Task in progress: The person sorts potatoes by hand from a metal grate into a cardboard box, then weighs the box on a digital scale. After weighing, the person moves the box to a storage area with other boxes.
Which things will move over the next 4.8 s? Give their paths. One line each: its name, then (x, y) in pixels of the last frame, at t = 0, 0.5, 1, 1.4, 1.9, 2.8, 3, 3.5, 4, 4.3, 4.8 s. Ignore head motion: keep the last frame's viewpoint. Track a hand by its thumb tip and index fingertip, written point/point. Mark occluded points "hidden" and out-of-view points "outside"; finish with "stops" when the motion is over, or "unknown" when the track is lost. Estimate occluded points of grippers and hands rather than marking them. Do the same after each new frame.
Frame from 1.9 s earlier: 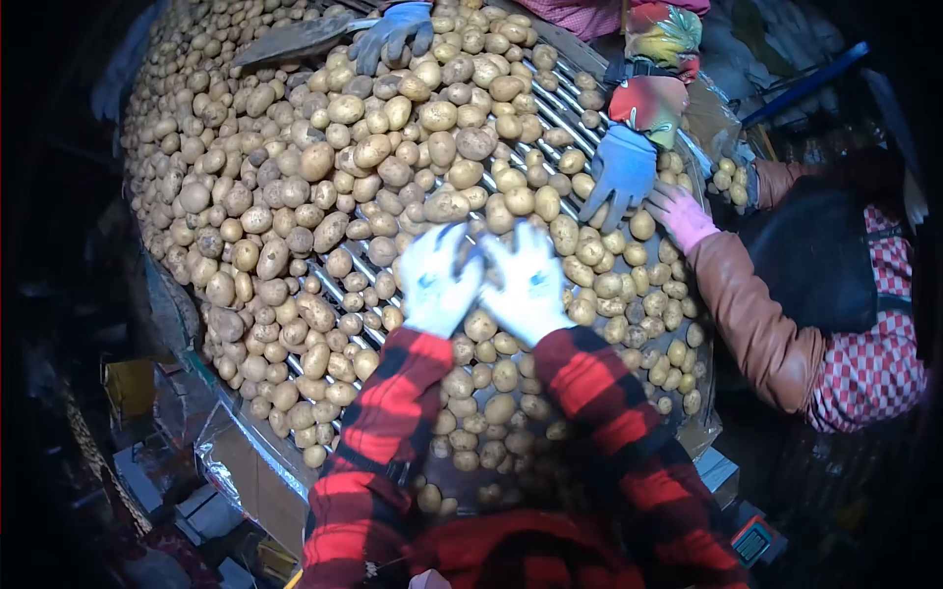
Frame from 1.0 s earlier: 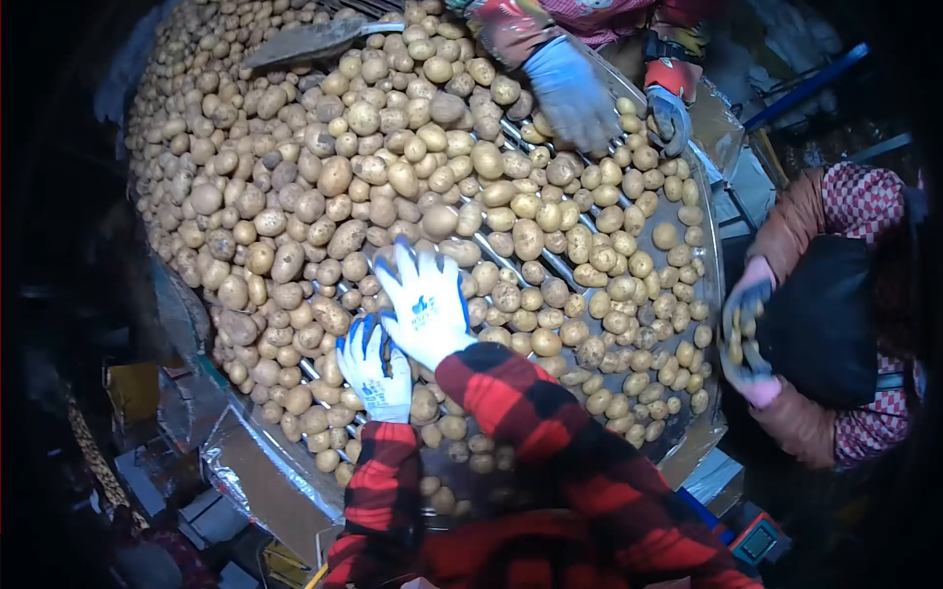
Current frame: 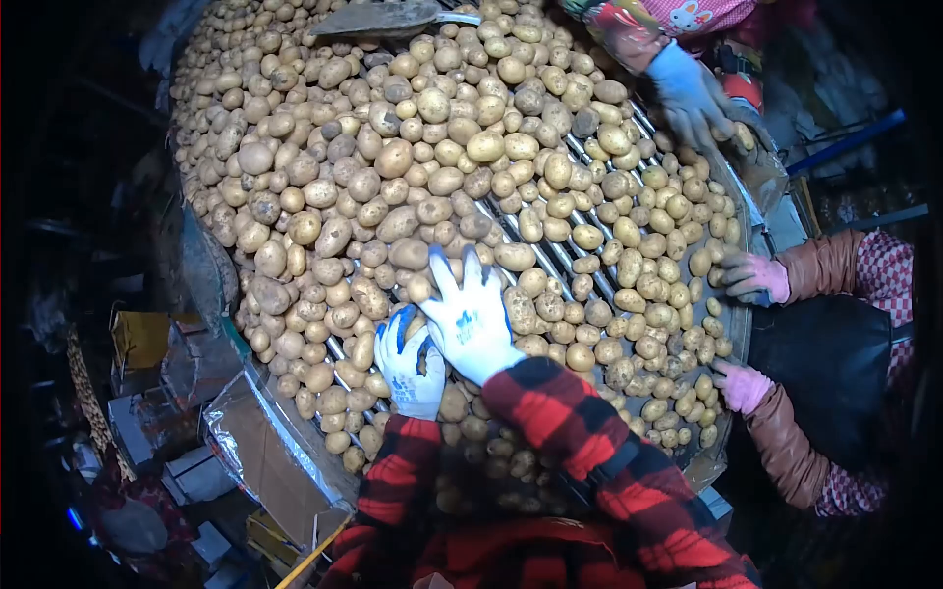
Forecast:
handful of potatoes: hidden hidden hidden hidden hidden (440, 388) (440, 371) (437, 356) (476, 343) (478, 339) (471, 320)
left hand: (428, 343)/(425, 322) (452, 367)/(453, 334) (488, 367)/(487, 339) (490, 377)/(484, 357) (494, 376)/(496, 353) (443, 364)/(450, 327) (429, 354)/(447, 324) (413, 315)/(441, 305) (464, 307)/(489, 293) (460, 310)/(490, 289) (487, 325)/(503, 288)
right hand: (435, 322)/(423, 290) (498, 217)/(484, 189) (529, 233)/(517, 210) (427, 328)/(410, 283) (501, 240)/(503, 216) (458, 279)/(461, 252) (491, 289)/(491, 254) (479, 344)/(477, 302) (571, 275)/(561, 252) (534, 300)/(537, 262) (487, 183)/(495, 140)

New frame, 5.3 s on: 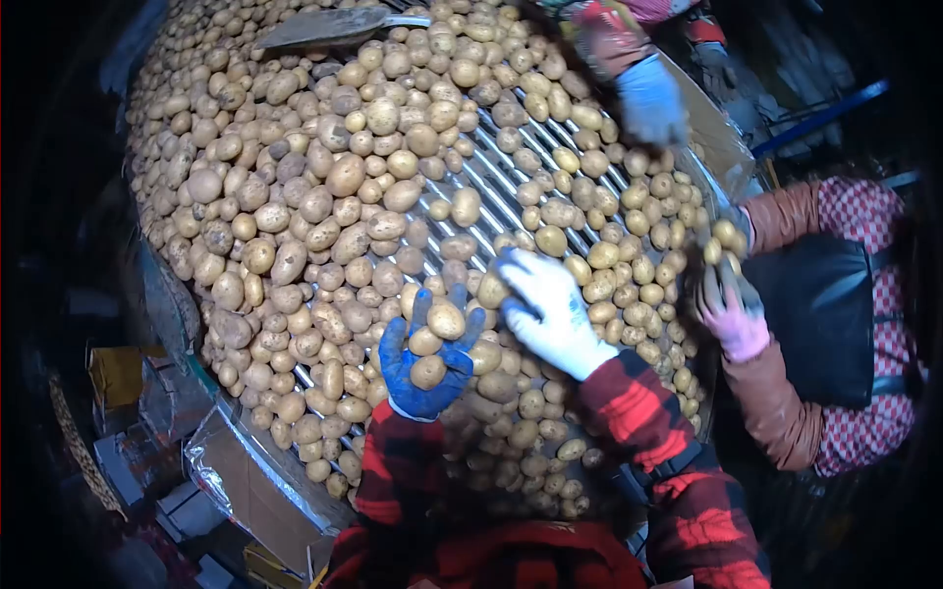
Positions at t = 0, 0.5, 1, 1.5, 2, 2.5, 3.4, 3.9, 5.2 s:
handful of potatoes: (432, 345) (432, 342) (433, 342) (440, 341) (434, 340) (438, 339) (433, 335) (418, 337) (623, 582)
left hand: (412, 334)/(432, 296) (463, 332)/(465, 300) (468, 334)/(463, 296) (427, 322)/(434, 288) (465, 331)/(461, 294) (470, 332)/(468, 297) (478, 344)/(476, 311) (447, 333)/(447, 292) (647, 577)/(641, 586)
right hand: (508, 305)/(502, 266) (434, 157)/(423, 145) (447, 164)/(432, 140) (451, 187)/(438, 145) (445, 190)/(441, 163) (421, 177)/(406, 160) (429, 242)/(413, 208) (501, 325)/(505, 282) (642, 564)/(629, 554)

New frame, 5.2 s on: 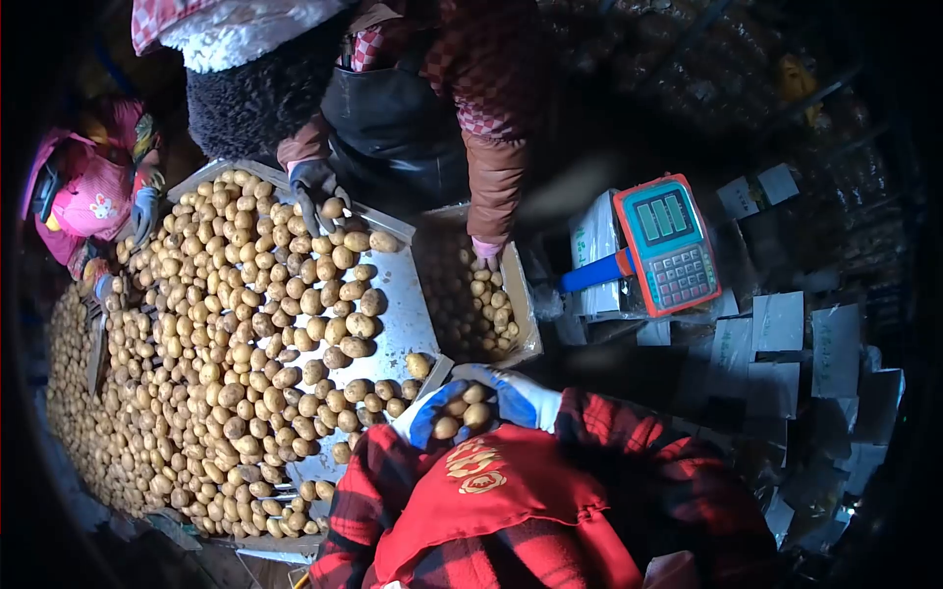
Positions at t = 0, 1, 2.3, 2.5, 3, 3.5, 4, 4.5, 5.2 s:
left hand: (460, 385)/(478, 397) (254, 433)/(224, 428) (148, 365)/(134, 356) (150, 363)/(135, 353) (181, 377)/(164, 368) (232, 415)/(217, 403) (224, 420)/(206, 411) (225, 425)/(215, 414) (227, 427)/(213, 413)
right hand: (472, 372)/(452, 378) (323, 407)/(308, 387) (150, 337)/(133, 330) (161, 351)/(138, 335) (234, 413)/(217, 388) (225, 372)/(208, 365) (203, 359)/(185, 332) (229, 419)/(209, 403) (200, 375)/(182, 350)

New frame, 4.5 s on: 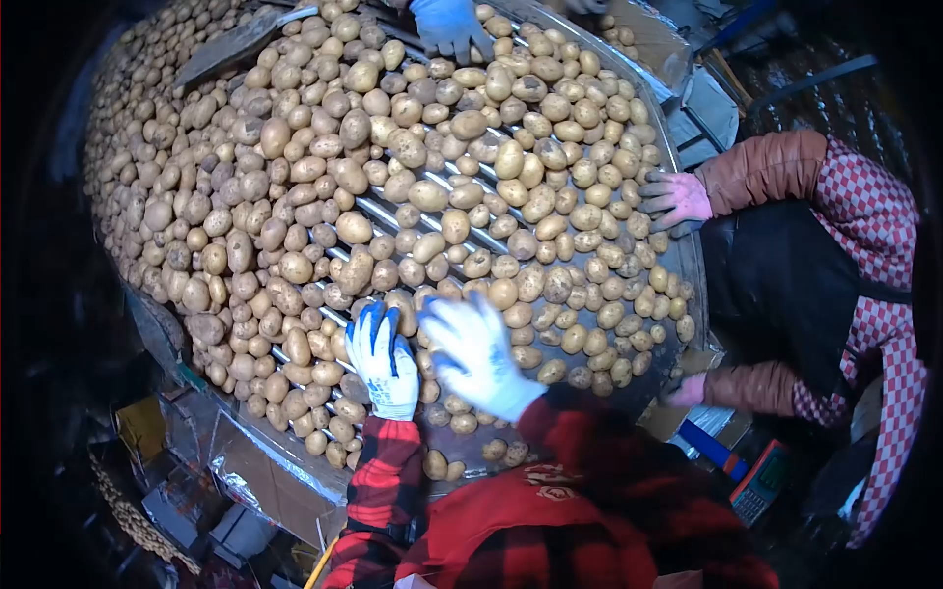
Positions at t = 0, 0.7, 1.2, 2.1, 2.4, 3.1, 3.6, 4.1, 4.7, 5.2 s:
left hand: (401, 341)/(395, 312) (395, 339)/(394, 309) (396, 340)/(393, 311) (377, 319)/(332, 275) (502, 382)/(494, 348) (522, 424)/(528, 395) (531, 420)/(533, 391) stops
right hand: (438, 360)/(426, 319) (415, 247)/(419, 193) (496, 413)/(477, 378) (507, 412)/(504, 369) (511, 414)/(506, 378) (550, 442)/(544, 423) (540, 438)/(536, 419) (630, 468)/(643, 448) (631, 476)/(636, 467) (637, 474)/(640, 462)

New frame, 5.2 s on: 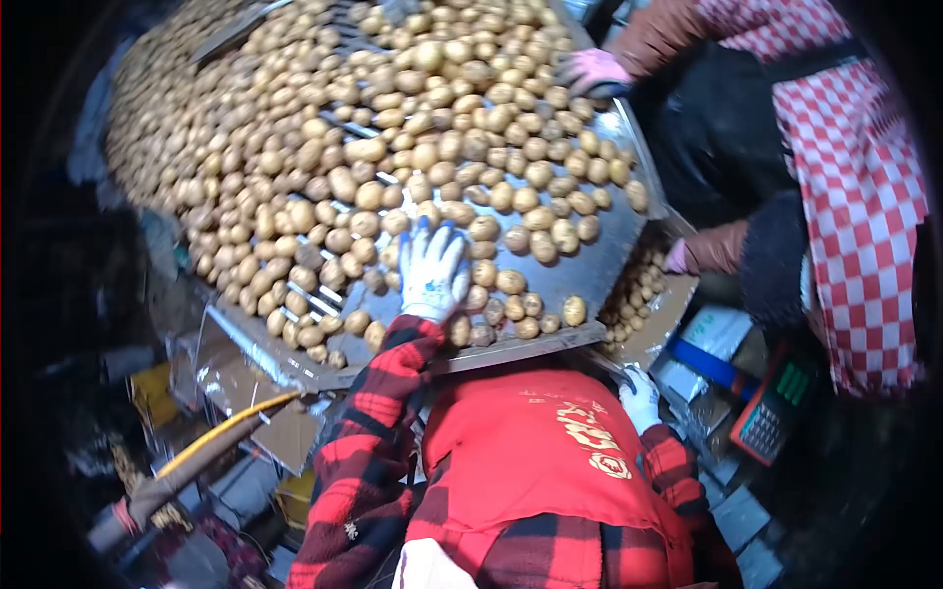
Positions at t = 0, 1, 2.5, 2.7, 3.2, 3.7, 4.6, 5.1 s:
left hand: (462, 267)/(461, 240) (349, 216)/(337, 197) (319, 184)/(332, 170) (325, 190)/(342, 178) (320, 186)/(331, 171) (326, 184)/(327, 165) (315, 186)/(340, 171) (317, 196)/(337, 184)
right hand: (621, 385)/(624, 371) (430, 155)/(422, 120) (330, 128)/(321, 108) (307, 108)/(295, 88) (351, 144)/(335, 128) (328, 115)/(328, 115) (324, 79)/(325, 48) (337, 113)/(326, 89)

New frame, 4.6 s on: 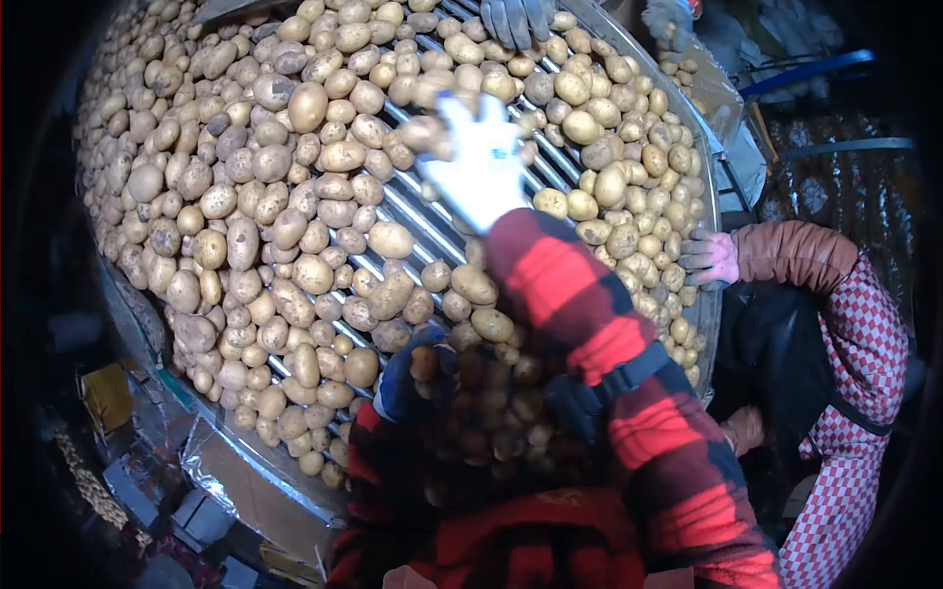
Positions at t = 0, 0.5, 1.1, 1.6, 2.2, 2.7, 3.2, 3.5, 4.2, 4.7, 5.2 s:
handful of potatoes: (424, 364) (422, 370) (426, 370) (424, 374) (434, 356) (432, 360) (452, 374) (546, 463) (641, 507) hidden hidden
left hand: (396, 346)/(435, 334) (390, 349)/(424, 344) (392, 352)/(431, 334) (417, 357)/(458, 361) (391, 338)/(434, 318) (402, 343)/(422, 316) (433, 377)/(459, 344) (563, 469)/(560, 430) (614, 525)/(632, 508) (544, 481)/(551, 458) (444, 393)/(420, 364)
right hand: (430, 164)/(445, 105) (484, 300)/(480, 258) (470, 263)/(473, 227) (490, 135)/(481, 122) (491, 370)/(487, 327) (528, 232)/(544, 192) (527, 398)/(539, 346) (550, 447)/(517, 420) (650, 500)/(640, 485) (623, 485)/(626, 465) (549, 493)/(550, 464)

